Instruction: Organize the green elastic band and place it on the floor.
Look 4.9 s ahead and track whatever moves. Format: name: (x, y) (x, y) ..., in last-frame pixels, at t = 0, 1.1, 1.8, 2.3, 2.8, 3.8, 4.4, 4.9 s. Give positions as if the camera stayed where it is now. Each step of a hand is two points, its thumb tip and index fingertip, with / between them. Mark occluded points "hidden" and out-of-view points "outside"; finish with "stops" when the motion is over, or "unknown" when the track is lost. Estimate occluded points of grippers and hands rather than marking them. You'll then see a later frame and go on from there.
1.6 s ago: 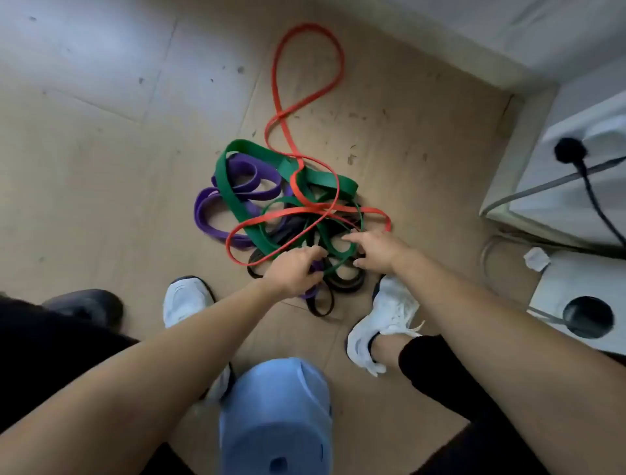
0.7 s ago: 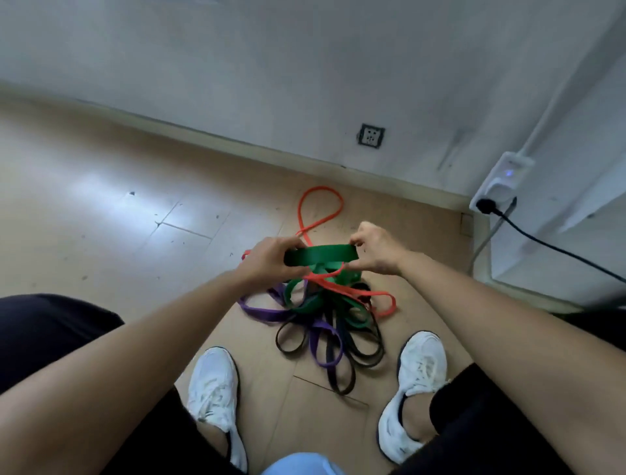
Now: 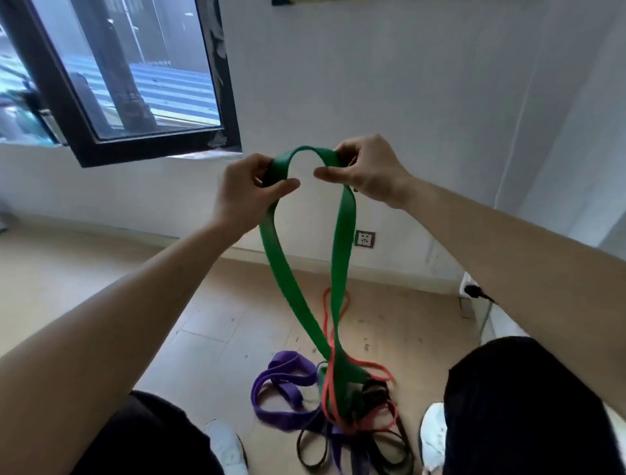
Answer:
green elastic band: (341, 250) (351, 276) (326, 255) (305, 241) (309, 253) (324, 239) (330, 247) (321, 266)
left hand: (299, 184)/(281, 174) (361, 270)/(361, 255) (329, 229)/(333, 227) (327, 205)/(329, 194) (304, 273)/(300, 271) (321, 253)/(319, 244) (329, 260)/(330, 256) (335, 247)/(349, 240)
right hand: (314, 176)/(330, 172) (360, 201)/(360, 194) (460, 171)/(456, 176) (419, 191)/(428, 193) (409, 230)/(413, 228) (423, 190)/(420, 198) (415, 185)/(411, 191) (431, 182)/(431, 190)

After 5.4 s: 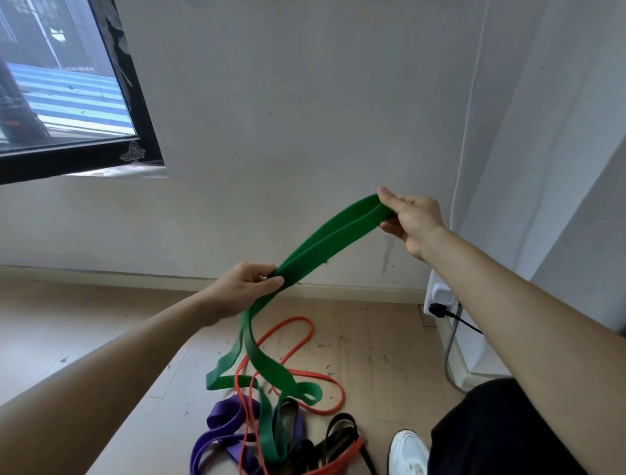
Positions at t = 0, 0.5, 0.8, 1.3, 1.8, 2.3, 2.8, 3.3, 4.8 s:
green elastic band: (264, 299) (256, 305) (259, 310) (288, 260) (250, 269) (256, 278) (272, 250) (248, 277) (272, 277)
left hand: (282, 278)/(291, 291) (271, 252)/(282, 257) (293, 266)/(294, 257) (302, 267)/(302, 258) (287, 224)/(288, 222) (286, 260)/(284, 251) (280, 265)/(285, 256) (269, 234)/(273, 233) (281, 257)/(293, 263)
right hand: (379, 189)/(381, 205) (337, 237)/(344, 245) (286, 272)/(286, 259) (309, 214)/(309, 207) (298, 248)/(299, 236) (288, 206)/(289, 203) (338, 185)/(330, 191) (304, 284)/(305, 279) (290, 269)/(283, 250)

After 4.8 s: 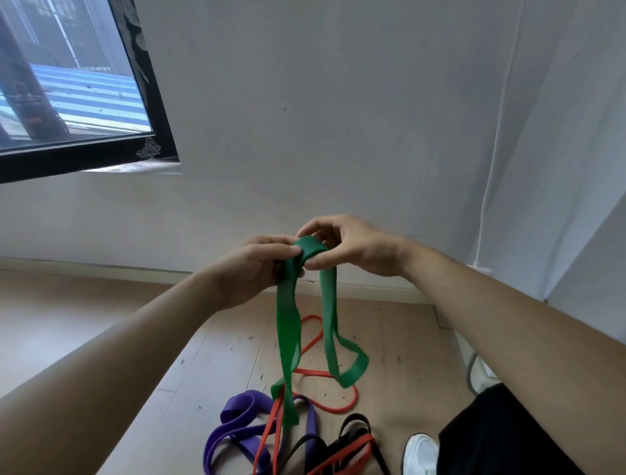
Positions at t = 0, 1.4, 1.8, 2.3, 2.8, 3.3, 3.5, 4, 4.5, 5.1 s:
green elastic band: (290, 274) (311, 254) (314, 242) (325, 244) (326, 248) (314, 257) (310, 257) (325, 266) (332, 266) (359, 300)
left hand: (299, 254)/(311, 260) (307, 275)/(318, 280) (296, 284)/(298, 295) (297, 276)/(304, 285) (304, 269)/(294, 283) (299, 277)/(303, 283) (294, 277)/(295, 285) (321, 280)/(330, 268) (317, 275)/(323, 276) (310, 266)/(317, 270)
right hand: (309, 266)/(301, 246) (335, 213)/(332, 202) (367, 196)/(363, 192) (380, 221)/(375, 218) (363, 266)/(358, 257) (327, 269)/(317, 254) (329, 256)/(319, 238) (342, 247)/(327, 233) (352, 293)/(343, 274) (312, 290)/(306, 262)

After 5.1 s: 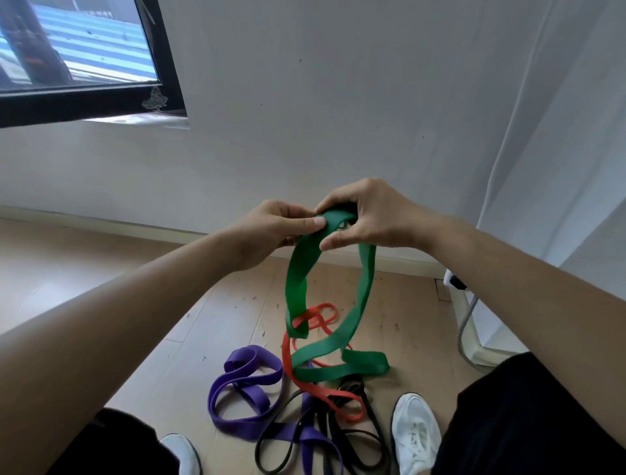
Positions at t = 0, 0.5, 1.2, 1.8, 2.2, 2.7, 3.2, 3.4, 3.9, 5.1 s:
green elastic band: (367, 260) (418, 244) (457, 252) (412, 271) (397, 287) (395, 283) (393, 285) (391, 278) (386, 290) (381, 295)
thin orange elastic band: (289, 357) (289, 357) (332, 325) (302, 229) (239, 245) (246, 327) (228, 326) (246, 315) (254, 291) (248, 401)
left hand: (321, 223)/(327, 228) (327, 298)/(330, 284) (317, 301)/(321, 290) (279, 196)/(281, 198) (189, 142)/(204, 146) (254, 317)/(253, 281) (211, 349)/(209, 329) (237, 326)/(238, 315) (277, 314)/(267, 295) (265, 286)/(257, 269)
right hand: (321, 246)/(316, 219) (373, 210)/(375, 192) (410, 223)/(417, 212) (368, 251)/(375, 239) (353, 267)/(356, 252) (353, 249)/(357, 233) (358, 223)/(366, 209) (351, 231)/(358, 215) (345, 245)/(351, 227) (339, 266)/(339, 249)

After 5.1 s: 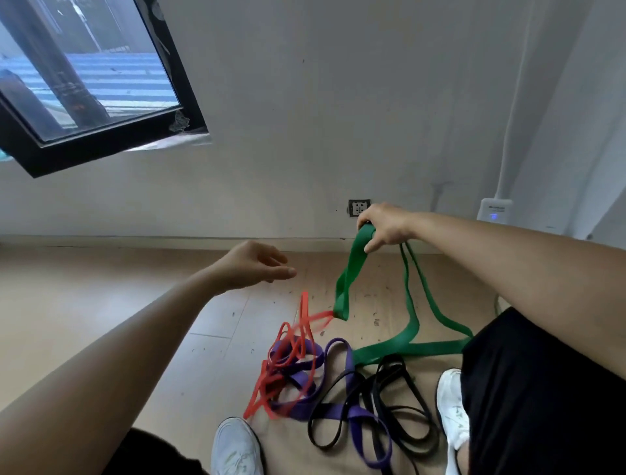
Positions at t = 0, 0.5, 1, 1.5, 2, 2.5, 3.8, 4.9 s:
green elastic band: (407, 274) (384, 262) (380, 260) (387, 252) (414, 237) (421, 238) (391, 240) (363, 244)
left hand: (295, 275)/(287, 262) (335, 252)/(332, 232) (325, 248)/(328, 253) (324, 247)/(328, 242) (308, 271)/(306, 260) (289, 224)/(307, 231) (305, 245)/(303, 222) (264, 199)/(269, 197)
right hand: (363, 251)/(361, 236) (346, 248)/(336, 230) (337, 252)/(333, 234) (328, 223)/(332, 213) (359, 205)/(364, 197) (369, 204)/(374, 203) (339, 215)/(342, 208) (356, 247)/(351, 240)

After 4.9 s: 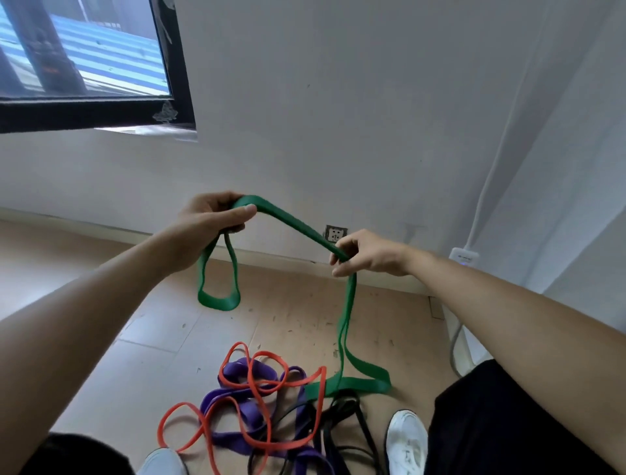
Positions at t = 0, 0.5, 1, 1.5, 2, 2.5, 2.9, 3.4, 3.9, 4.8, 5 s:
green elastic band: (347, 274) (317, 191) (306, 209) (298, 201) (297, 174) (289, 185) (288, 175) (292, 170) (313, 232) (308, 243) (300, 244)
left hand: (256, 211)/(259, 210) (261, 266)/(259, 253) (308, 224)/(302, 210) (288, 203)/(292, 195) (281, 220)/(278, 207) (292, 192)/(291, 180) (276, 181)/(276, 172) (283, 205)/(280, 190) (340, 240)/(297, 201) (307, 256)/(312, 246) (303, 255)/(307, 249)
right hand: (337, 275)/(333, 267) (323, 204)/(319, 190) (307, 225)/(304, 196) (303, 249)/(304, 235) (311, 197)/(308, 183) (299, 206)/(297, 179) (299, 195)/(296, 182) (297, 182)/(296, 170) (314, 169)/(315, 154) (387, 157)/(374, 149) (394, 174)/(384, 163)

